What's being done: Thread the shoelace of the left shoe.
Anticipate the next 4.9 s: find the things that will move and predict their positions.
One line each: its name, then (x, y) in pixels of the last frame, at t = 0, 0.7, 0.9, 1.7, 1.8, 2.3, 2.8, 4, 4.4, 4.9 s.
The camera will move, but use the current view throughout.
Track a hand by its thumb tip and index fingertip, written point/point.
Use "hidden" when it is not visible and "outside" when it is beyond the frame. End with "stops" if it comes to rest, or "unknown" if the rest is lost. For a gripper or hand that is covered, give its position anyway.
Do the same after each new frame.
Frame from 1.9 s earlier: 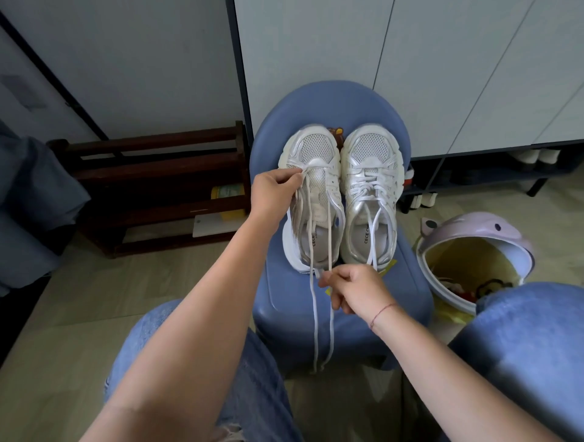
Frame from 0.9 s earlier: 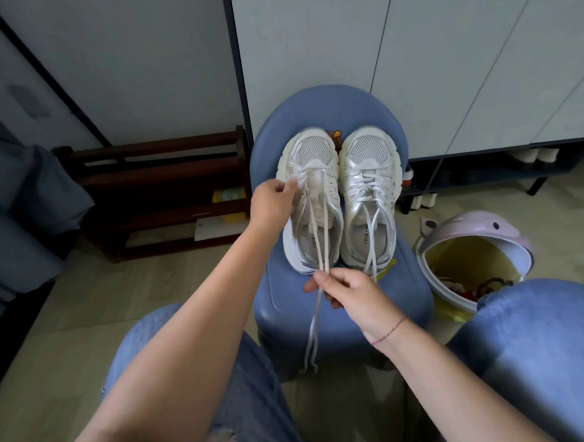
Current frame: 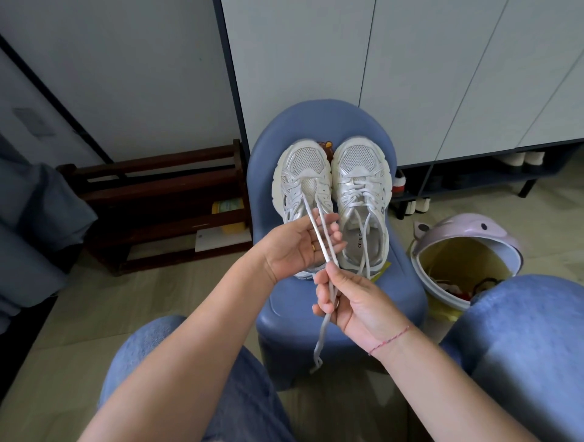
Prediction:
white shoelace: (328, 257) (327, 247) (320, 232) (369, 168) (365, 174) (339, 173) (345, 172) (323, 181) stops
left hand: (323, 212)/(341, 221) (257, 198)/(264, 202) (213, 188)/(223, 193) (343, 188)/(365, 200) (354, 193)/(374, 210) (339, 190)/(348, 206) (327, 178)/(338, 193) (308, 188)/(321, 188) (318, 199)/(333, 191) (322, 196)/(330, 197)
right hand: (326, 263)/(313, 279) (364, 252)/(350, 267) (389, 237)/(377, 249) (368, 141)/(350, 147) (371, 135)/(357, 141) (354, 165)/(347, 158) (384, 153)/(380, 149) (328, 185)/(326, 188) (328, 185)/(330, 183) (329, 184)/(329, 189)

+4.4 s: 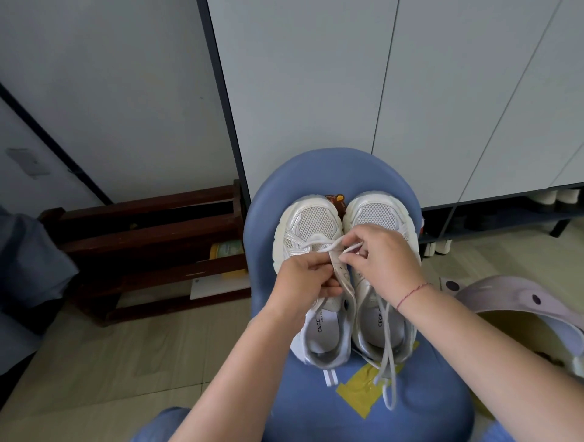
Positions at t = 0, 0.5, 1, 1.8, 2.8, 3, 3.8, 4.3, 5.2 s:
white shoelace: (330, 249) (330, 248) (335, 249) (317, 264) (343, 273) (349, 298) (332, 269) (351, 297) (339, 283)
left hand: (328, 269)/(348, 262) (334, 265)/(344, 269) (323, 271)/(332, 279) (349, 315)/(347, 329) (367, 340)/(370, 359) (388, 441)/outside (343, 310)/(351, 328) (406, 441)/outside (354, 311)/(361, 326)
right hand: (341, 252)/(343, 249) (342, 251)/(342, 257) (348, 264)/(354, 254) (344, 265)/(344, 268) stops

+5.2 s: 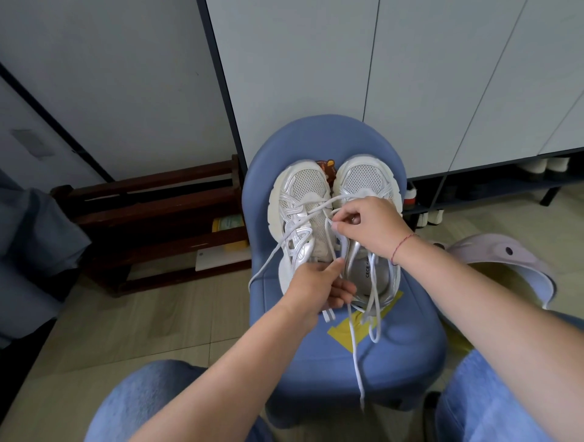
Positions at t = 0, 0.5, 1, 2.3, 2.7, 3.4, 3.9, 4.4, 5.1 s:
white shoelace: (328, 237) (329, 243) (329, 242) (329, 246) (342, 256) (319, 242) (317, 245) (314, 229) (323, 238)
left hand: (342, 260)/(348, 272) (346, 272)/(349, 276) (344, 258)/(349, 265) (339, 260)/(348, 277) (352, 275)/(350, 289) (297, 228)/(281, 231) (302, 227)/(305, 244) (297, 221)/(303, 243) (308, 218)/(312, 240)
right hand: (330, 220)/(330, 223) (329, 221)/(330, 224) (330, 224)/(331, 225) (329, 223)/(330, 226) (330, 222)/(331, 225) (325, 225)/(329, 226) (301, 246)/(285, 224) (315, 213)/(299, 185) (311, 228)/(300, 222)

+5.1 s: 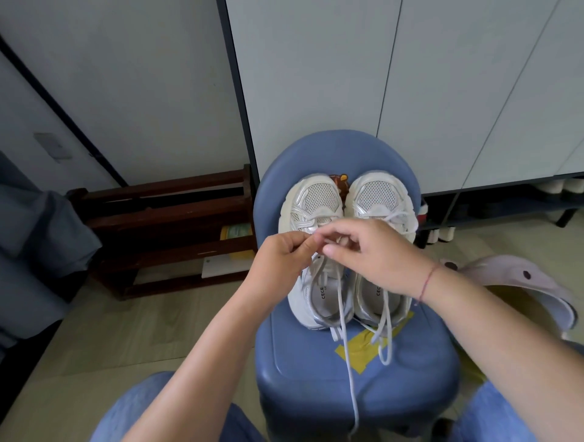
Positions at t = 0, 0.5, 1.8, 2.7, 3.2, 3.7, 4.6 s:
white shoelace: (336, 255) (341, 229) (334, 225) (326, 230) (319, 273) (319, 260) (318, 263)
left hand: (321, 234)/(324, 257) (312, 236)/(325, 249) (304, 225)/(303, 229) (299, 236)/(309, 235) stops
right hand: (324, 245)/(313, 237) (376, 201)/(371, 179) (322, 241)/(310, 232) (311, 237)/(310, 244) (336, 328)/(344, 336) (323, 269)/(321, 283) (307, 255)/(310, 267)

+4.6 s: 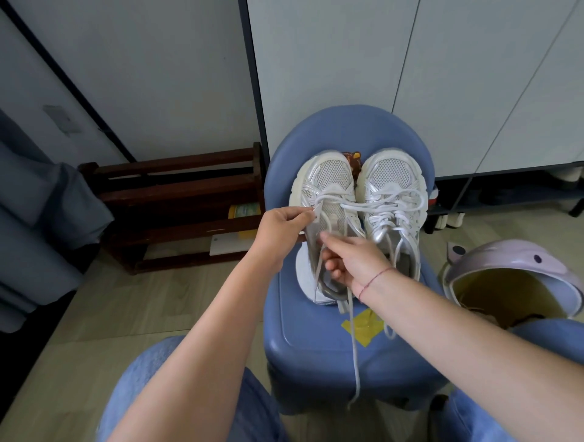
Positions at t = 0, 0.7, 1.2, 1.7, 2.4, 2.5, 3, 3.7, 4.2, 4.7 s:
white shoelace: (328, 239) (325, 264) (328, 255) (325, 281) (327, 281) (322, 281) (323, 264) (325, 262) (323, 263) (330, 279)
right hand: (318, 231)/(320, 243) (320, 325)/(327, 332) (320, 254)/(323, 265) (317, 349)/(324, 359) (317, 310)/(320, 317) (316, 294)/(318, 302) (317, 259)/(322, 266) (322, 255)/(328, 265) (315, 257)/(325, 266) (323, 298)/(330, 300)

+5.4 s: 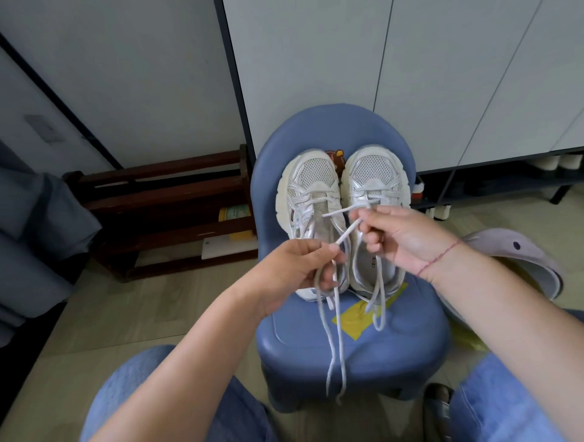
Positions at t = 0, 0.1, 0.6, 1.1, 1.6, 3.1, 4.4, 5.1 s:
white shoelace: (339, 240) (343, 231) (350, 221) (354, 218) (349, 215) (338, 216) (338, 243) (340, 231)
left hand: (337, 241)/(345, 261) (328, 241)/(337, 257) (326, 234)/(338, 249) (330, 231)/(345, 246) (329, 223)/(328, 241) (333, 217)/(345, 214) (341, 264)/(336, 273) (345, 231)/(348, 239)
right hand: (356, 212)/(350, 217) (368, 203)/(356, 210) (392, 187)/(381, 191) (390, 182)/(381, 186) (399, 180)/(393, 180) (343, 203)/(343, 202) (343, 225)/(342, 212) (344, 222)/(343, 211)

